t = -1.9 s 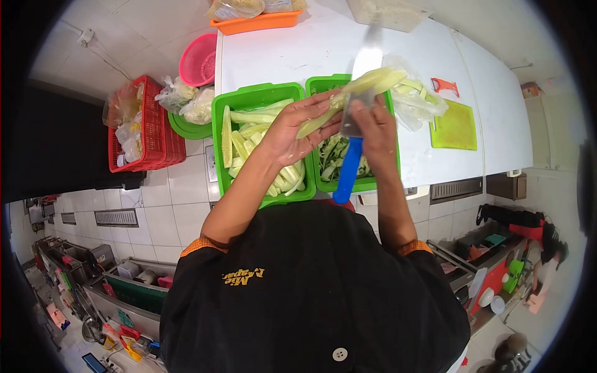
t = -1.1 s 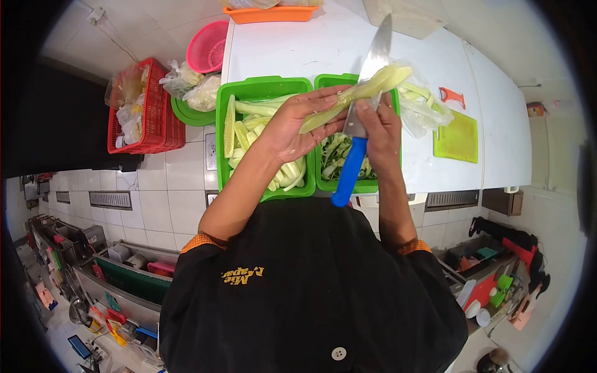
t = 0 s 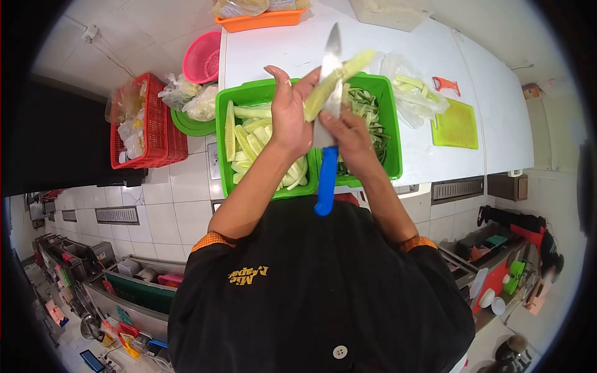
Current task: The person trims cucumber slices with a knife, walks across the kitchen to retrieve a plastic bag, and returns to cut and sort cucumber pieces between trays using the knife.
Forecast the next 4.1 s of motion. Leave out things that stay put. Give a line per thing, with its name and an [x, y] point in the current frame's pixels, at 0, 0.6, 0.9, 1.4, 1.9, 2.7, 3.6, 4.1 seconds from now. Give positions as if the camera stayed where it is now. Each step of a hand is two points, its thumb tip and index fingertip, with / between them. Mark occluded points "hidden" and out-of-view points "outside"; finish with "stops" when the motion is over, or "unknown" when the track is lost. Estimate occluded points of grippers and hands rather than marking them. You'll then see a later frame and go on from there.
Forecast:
blue-handled kitchen knife: [327, 121] [325, 124] [326, 140] [407, 128] [442, 97] [429, 93] [399, 133] [406, 132]
peeled cucumber slice: [338, 77] [342, 53] [368, 57] [358, 78] [421, 74] hidden hidden hidden
cucumber seed core strip: hidden hidden [308, 133] hidden hidden hidden hidden [363, 155]
left hand: [265, 67]/[332, 66] [287, 24]/[363, 33] [361, 36]/[389, 44] [356, 70]/[358, 57] [292, 161]/[294, 178] [294, 200]/[287, 185] [307, 205]/[306, 193] [317, 144]/[302, 133]
right hand: [324, 114]/[314, 115] [326, 133]/[303, 128] [334, 143]/[331, 159] [393, 125]/[396, 130] [426, 95]/[430, 98] [413, 88]/[416, 89] [392, 144]/[391, 141] [405, 124]/[395, 123]

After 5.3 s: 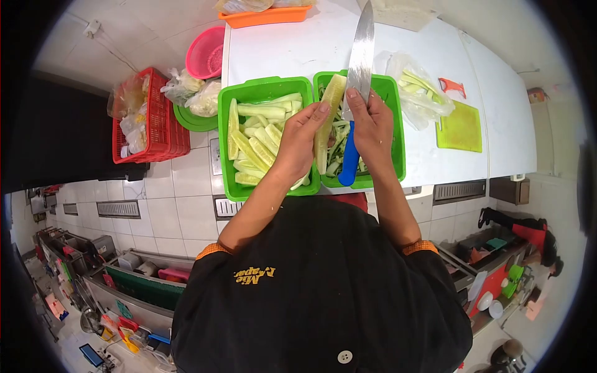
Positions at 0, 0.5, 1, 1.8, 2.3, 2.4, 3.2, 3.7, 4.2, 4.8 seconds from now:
blue-handled kitchen knife: [356, 96] [371, 101] [363, 116] [381, 112] [362, 119] [360, 120] [336, 135] [324, 144] [400, 177] [469, 70]
peeled cucumber slice: [326, 119] [340, 126] [335, 127] [350, 116] [346, 111] [347, 112] [347, 99] [344, 65] [321, 83] [458, 67]
left hand: [323, 103]/[336, 107] [341, 109]/[352, 108] [342, 106]/[352, 111] [344, 124]/[356, 95] [343, 120]/[355, 96] [345, 119]/[354, 96] [278, 66]/[346, 75] [274, 45]/[343, 53] [333, 83]/[331, 74] [375, 146]/[371, 147]
right hand: [351, 90]/[347, 101] [367, 97]/[361, 103] [358, 110]/[349, 112] [382, 101]/[379, 87] [360, 113]/[350, 111] [357, 115]/[349, 111] [333, 128]/[319, 124] [321, 143]/[309, 139] [404, 156]/[403, 175] [474, 61]/[464, 60]

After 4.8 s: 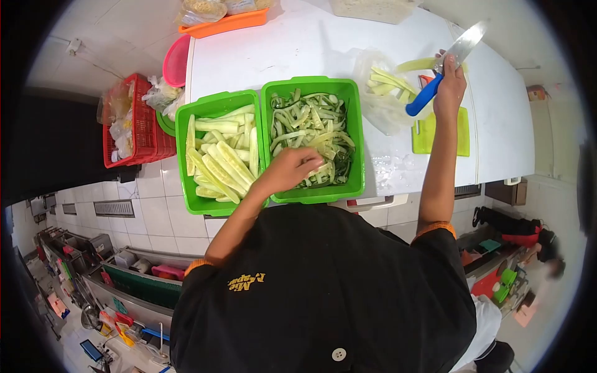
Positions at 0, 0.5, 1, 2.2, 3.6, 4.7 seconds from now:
blue-handled kitchen knife: [444, 67] [394, 114] [331, 133] [268, 131] [282, 127] [260, 145]
peeled cucumber slice: hidden hidden [192, 104] [245, 145] [267, 106] [283, 84]
left hand: [320, 163]/[318, 163] [230, 138]/[226, 114] [196, 111]/[198, 91] [247, 119]/[265, 116] [213, 98]/[264, 94] [203, 84]/[278, 69]
right hand: [450, 56]/[438, 55] [390, 110]/[381, 104] [324, 128]/[317, 134] [260, 129]/[254, 127] [278, 108]/[268, 109] [250, 149]/[253, 117]

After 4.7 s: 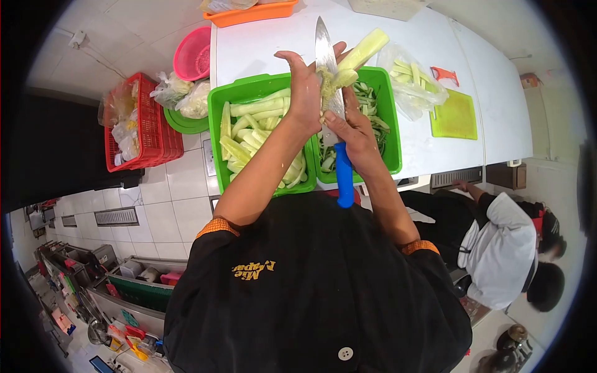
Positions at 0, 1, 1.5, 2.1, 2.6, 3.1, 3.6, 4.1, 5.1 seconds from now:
blue-handled kitchen knife: [334, 114] [392, 120] [391, 73] [423, 73] [404, 103] [350, 82] [352, 85] [347, 95] [348, 98]
peeled cucumber slice: [354, 60] [329, 76] [381, 87] hidden hidden hidden hidden hidden hidden
peeled cucumber slice: hidden hidden hidden hidden [263, 100] [327, 107] [329, 108] [321, 108] [339, 77]
left hand: [277, 50]/[343, 48] [335, 88]/[339, 79] [385, 108]/[386, 104] [281, 96]/[273, 86] [265, 104]/[261, 94] [318, 82]/[334, 88] [330, 86]/[341, 89] [333, 82]/[340, 83] [326, 63]/[342, 67]
right hand: [329, 115]/[323, 89] [385, 125]/[386, 119] [390, 62]/[377, 67] [419, 70]/[418, 71] [400, 102]/[388, 100] [348, 76]/[343, 81] [346, 74]/[340, 80] [343, 88]/[333, 87] [343, 94]/[334, 80]

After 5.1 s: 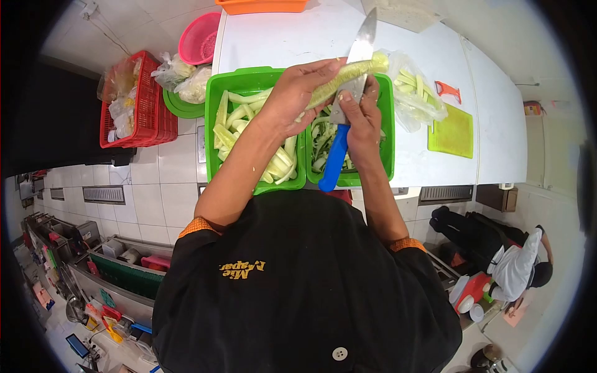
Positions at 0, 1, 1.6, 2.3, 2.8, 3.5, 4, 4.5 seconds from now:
blue-handled kitchen knife: [348, 101] [317, 116] [340, 112] [358, 153] [441, 88] [443, 95] [383, 131] [355, 91]
peeled cucumber slice: [341, 78] [341, 61] [365, 54] [332, 73] [406, 94] hidden hidden hidden
peeled cucumber slice: hidden hidden hidden [261, 95] [261, 95] [268, 96] [260, 82] [319, 129]
left hand: [331, 62]/[346, 68] [267, 27]/[343, 52] [291, 16]/[368, 46] [319, 59]/[335, 62] [375, 128]/[375, 132] [273, 99]/[265, 85] [269, 81]/[273, 78] [318, 85]/[336, 95]
right hand: [344, 95]/[337, 81] [312, 117]/[302, 102] [335, 113]/[327, 128] [360, 152]/[356, 168] [420, 76]/[433, 85] [424, 98]/[429, 96] [384, 123]/[370, 130] [350, 81]/[346, 92]

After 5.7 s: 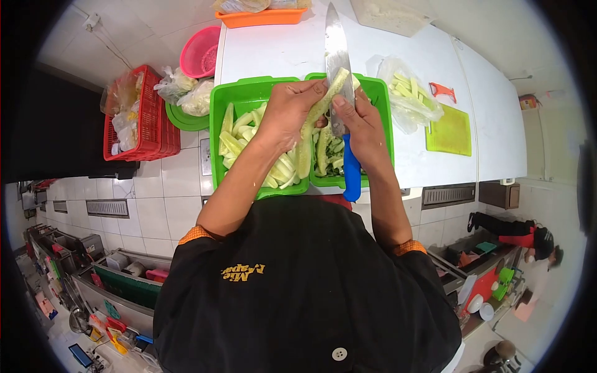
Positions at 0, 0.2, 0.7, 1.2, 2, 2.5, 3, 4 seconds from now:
blue-handled kitchen knife: [342, 104] [354, 103] [368, 101] [344, 106] [366, 106] [347, 109] [331, 110] [337, 124]
peeled cucumber slice: [315, 117] [320, 113] [327, 106] [318, 98] [328, 99] [339, 88] [343, 84] [381, 80]
left hand: [325, 80]/[338, 86] [329, 82]/[342, 82] [328, 114]/[339, 82] [322, 98]/[332, 76] [308, 136]/[337, 85] [309, 126]/[335, 82] [313, 116]/[332, 80] [303, 55]/[353, 69]
right hand: [340, 95]/[332, 93] [351, 89]/[338, 88] [372, 84]/[361, 76] [343, 92]/[334, 86] [372, 85]/[367, 74] [350, 91]/[345, 82] [333, 95]/[319, 96] [334, 119]/[323, 105]

